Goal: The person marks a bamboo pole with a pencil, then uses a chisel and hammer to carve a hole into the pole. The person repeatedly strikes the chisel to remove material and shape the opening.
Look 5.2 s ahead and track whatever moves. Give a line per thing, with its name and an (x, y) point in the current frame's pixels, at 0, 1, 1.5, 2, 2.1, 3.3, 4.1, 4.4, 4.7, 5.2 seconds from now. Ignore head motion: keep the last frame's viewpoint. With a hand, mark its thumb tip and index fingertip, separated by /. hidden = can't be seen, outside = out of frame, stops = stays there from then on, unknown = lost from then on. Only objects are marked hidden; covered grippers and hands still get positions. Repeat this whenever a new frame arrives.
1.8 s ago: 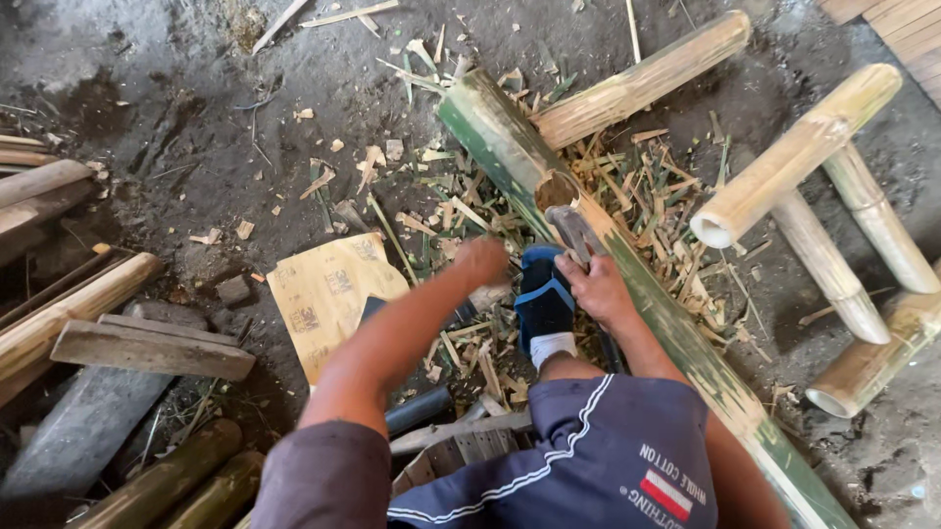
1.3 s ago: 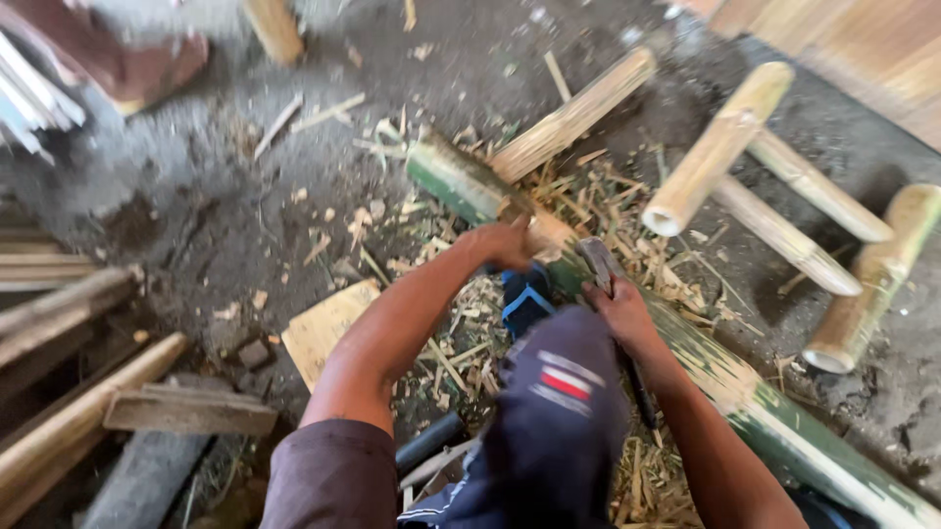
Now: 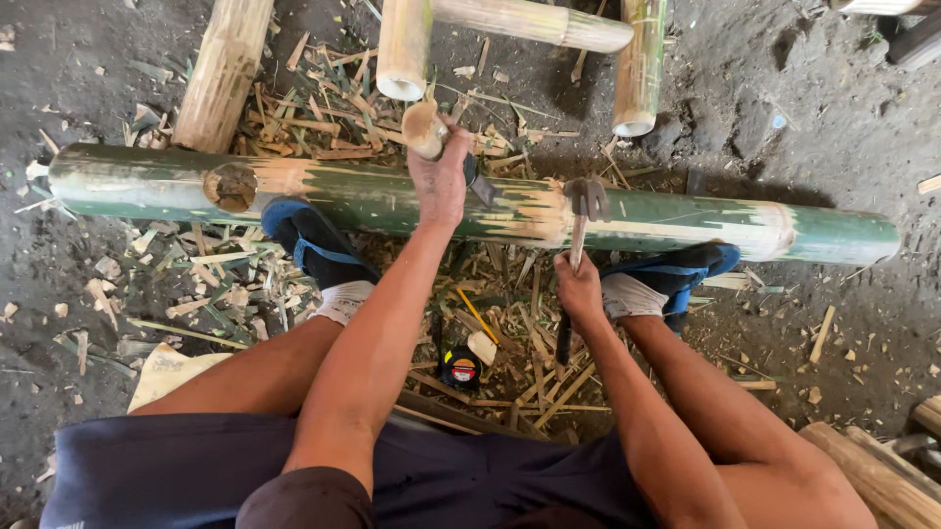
wooden-handled chisel: (448, 154) (451, 163) (437, 174) (433, 184) (439, 185) (442, 198) (455, 191) (454, 167) (535, 122) (593, 124)
claw hammer: (576, 250) (586, 77) (375, 67) (335, 103) (400, 18) (417, 197) (540, 202) (570, 258) (588, 270) (626, 282)
left hand: (462, 134)/(448, 120) (478, 162)/(463, 142) (460, 167)/(448, 156) (456, 172)/(441, 160) (467, 178)/(457, 171) (466, 173)/(463, 167) (466, 170)/(459, 165) (473, 144)/(472, 141) (564, 115)/(537, 96) (616, 151)/(609, 105)
right hand: (557, 258)/(558, 262) (589, 159)/(599, 132) (462, 142)/(454, 118) (421, 168)/(421, 136) (397, 44)/(389, 21) (466, 215)/(467, 206) (548, 244)/(557, 224) (566, 281)/(571, 272) (576, 291)/(579, 286) (603, 295)/(607, 296)

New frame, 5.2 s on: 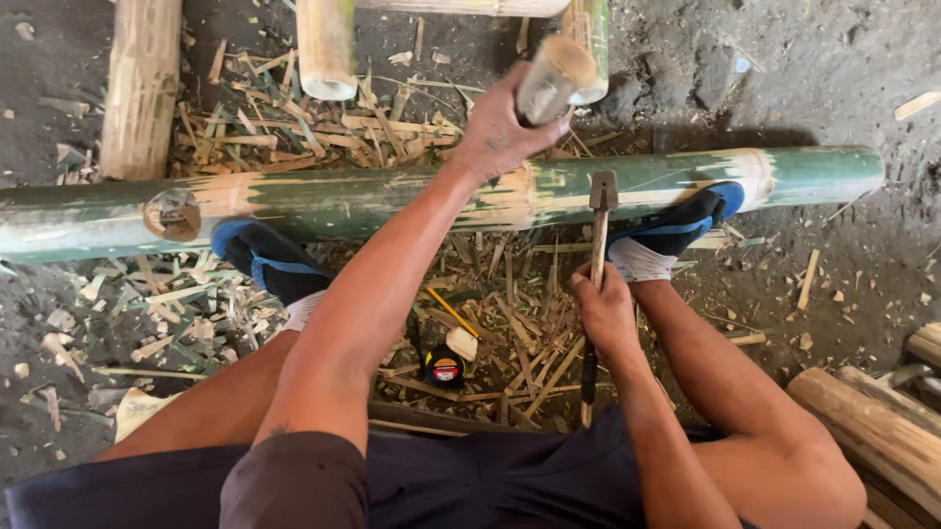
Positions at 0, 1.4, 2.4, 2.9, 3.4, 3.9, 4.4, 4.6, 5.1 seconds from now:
wooden-handled chisel: (535, 103) (598, 190) (584, 196) (580, 196) (570, 195) (537, 102) (412, 127) (398, 138) (399, 146)
claw hammer: (597, 262) (917, 306) (765, 310) (721, 302) (601, 261) (620, 264) (587, 265) stops
left hand: (563, 129)/(550, 79) (583, 220)/(600, 184) (577, 224)/(586, 190) (569, 224)/(577, 192) (569, 226)/(577, 187) (589, 90)/(548, 65) (418, 97)/(405, 78) (406, 113)/(393, 100) (404, 119)/(392, 105)
right hand: (576, 279)/(580, 279) (774, 270)/(776, 264) (745, 285)/(735, 285) (719, 276)/(724, 282) (591, 286)/(595, 280) (596, 283)/(603, 276) (569, 285)/(572, 278) stops

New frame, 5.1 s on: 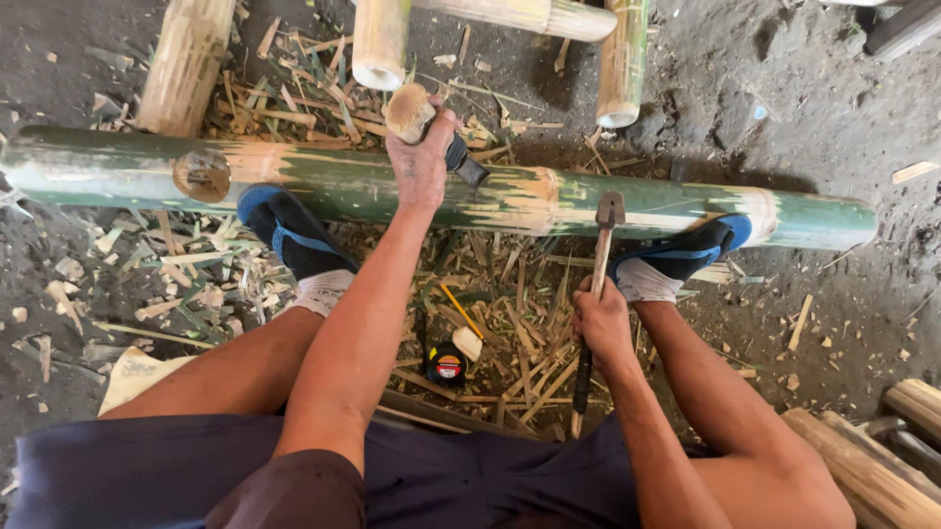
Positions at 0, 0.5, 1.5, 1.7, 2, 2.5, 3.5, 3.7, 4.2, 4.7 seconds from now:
wooden-handled chisel: (437, 140) (430, 158) (417, 185) (413, 179) (426, 188) (418, 179) (444, 132) (478, 99) (544, 83) (564, 112)
claw hammer: (598, 273) (594, 176) (415, 174) (157, 31) (418, 188) (422, 182) (583, 255) (578, 269) (599, 286) (610, 290)
left hand: (446, 114)/(436, 99) (458, 145)/(447, 135) (453, 159)/(429, 140) (452, 177)/(430, 145) (460, 167)/(442, 149) (456, 167)/(440, 149) (464, 105)/(459, 102) (508, 76)/(495, 72) (576, 86)/(543, 44) (591, 126)/(586, 91)
right hand: (577, 295)/(581, 288) (578, 212)/(578, 210) (461, 200)/(454, 169) (356, 149)/(345, 95) (451, 210)/(455, 185) (467, 203)/(454, 163) (578, 271)/(585, 261) (570, 288)/(574, 285) (580, 301)/(582, 297) (590, 307)/(594, 302)

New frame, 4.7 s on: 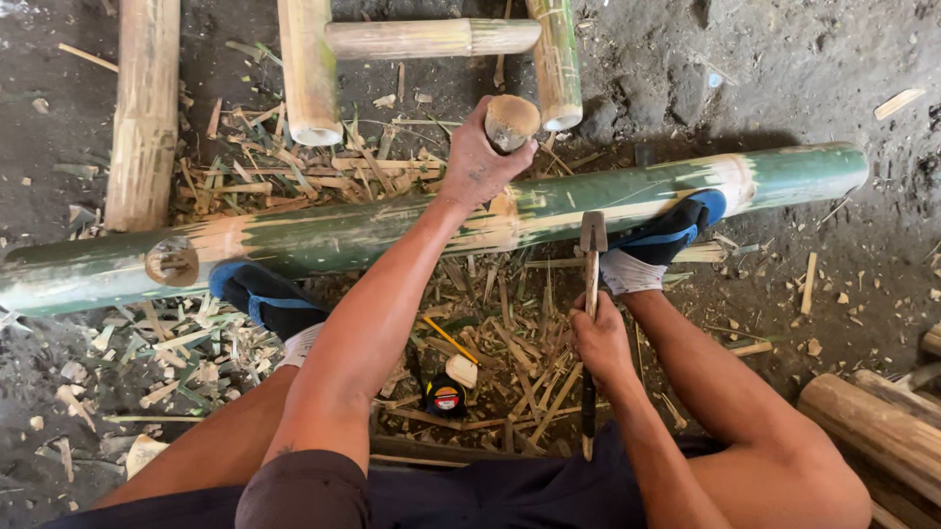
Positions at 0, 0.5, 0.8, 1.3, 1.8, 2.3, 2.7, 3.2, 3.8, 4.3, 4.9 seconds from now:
wooden-handled chisel: (503, 135) (539, 162) (554, 176) (559, 178) (512, 218) (549, 133) (434, 156) (379, 210) (386, 210) (380, 217) (390, 226)
claw hammer: (591, 294) (752, 225) (615, 227) (622, 220) (565, 268) (599, 271) (594, 280) (566, 280) (523, 208) (333, 206) (306, 139)
left hand: (531, 144)/(520, 111) (563, 189)/(555, 148) (568, 202)/(572, 166) (570, 215)/(575, 171) (540, 223)/(546, 199) (574, 156)/(570, 118) (453, 149)/(433, 107) (393, 206)/(364, 188) (417, 203)/(377, 182) (419, 212)/(375, 188) (418, 221)/(387, 201)
right hand: (574, 314)/(578, 309) (703, 247)/(714, 232) (619, 247)/(628, 236) (618, 243)/(622, 236) (566, 279)/(580, 265) (584, 297)/(588, 289) (576, 300)/(579, 293) (554, 303)/(555, 297) (523, 241)/(524, 231) (397, 239)/(392, 211) (400, 213)/(400, 182)

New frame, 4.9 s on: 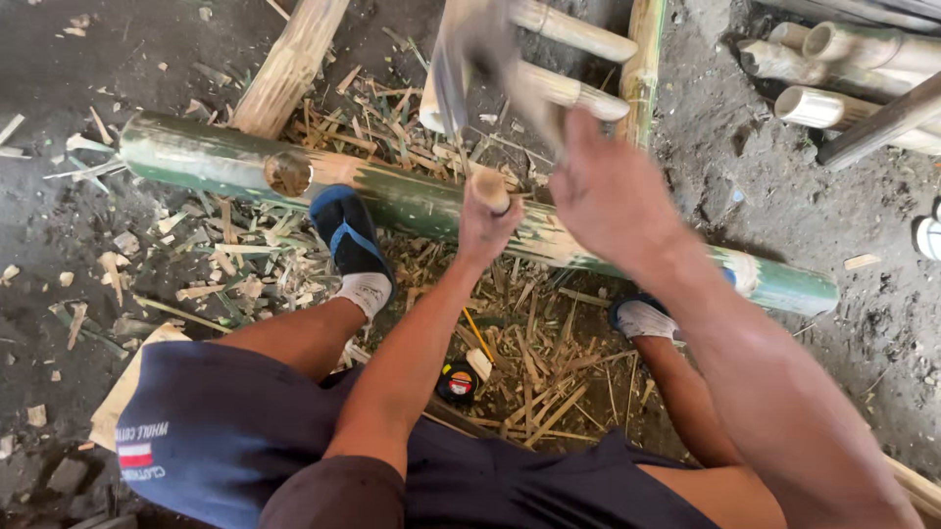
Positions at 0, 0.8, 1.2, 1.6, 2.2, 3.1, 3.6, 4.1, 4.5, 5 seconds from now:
wooden-handled chisel: (493, 200) (485, 206) (491, 182) (498, 159) (498, 150) (537, 143) (573, 135) (571, 135) (589, 141) (586, 151)
claw hammer: (522, 91) (520, 200) (581, 226) (607, 287) (612, 296) (614, 304) (613, 293) (663, 234) (680, 91) (640, 137)
left hand: (518, 203)/(497, 179) (518, 208)/(504, 188) (519, 192)/(514, 172) (519, 165)/(511, 155) (520, 137)/(515, 144) (555, 147)/(558, 117) (607, 127)/(582, 98) (592, 131)/(579, 110) (611, 146)/(593, 118) (608, 159)/(595, 133)
right hand: (570, 172)/(578, 148) (556, 214)/(551, 175) (592, 261)/(601, 246) (605, 308)/(605, 300) (604, 313)/(605, 310) (601, 317)/(601, 315) (601, 308)/(600, 306) (652, 248)/(654, 239) (684, 144)/(689, 115) (660, 163)/(668, 146)

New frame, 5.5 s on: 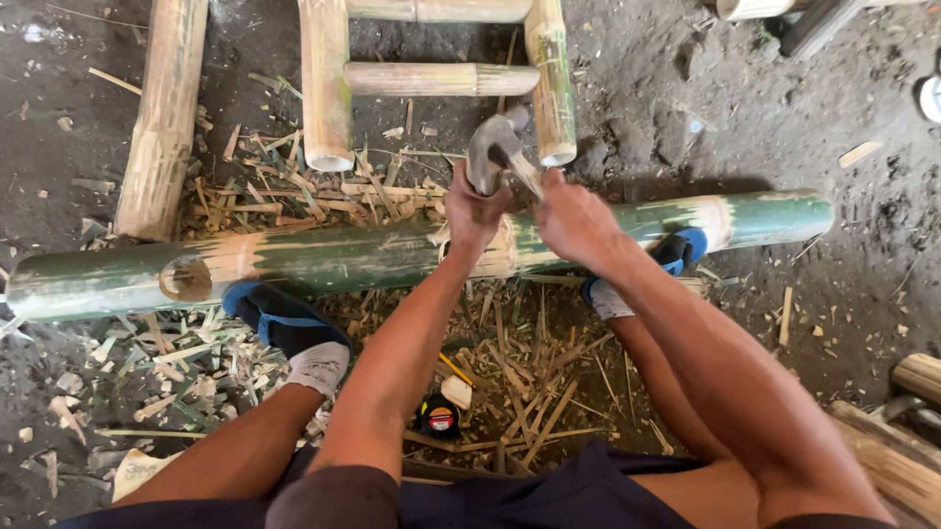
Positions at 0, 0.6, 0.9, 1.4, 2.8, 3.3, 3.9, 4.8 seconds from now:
wooden-handled chisel: (479, 184) (475, 225) (448, 178) (472, 178) (497, 189) (498, 201) (442, 192) (473, 199)
claw hammer: (526, 173) (540, 227) (576, 231) (602, 221) (550, 160) (549, 176) (578, 250) (607, 178)
left hand: (509, 182)/(483, 155) (494, 213)/(458, 187) (465, 165)/(438, 145) (491, 165)/(472, 144) (519, 195)/(502, 169) (516, 207)/(502, 182) (469, 175)/(435, 161) (497, 195)/(472, 164)
right hand: (555, 196)/(560, 167) (554, 239)/(563, 226) (579, 253)/(581, 247) (600, 237)/(600, 232) (583, 175)/(591, 152) (574, 216)/(586, 180) (581, 275)/(587, 267) (602, 223)/(608, 201)

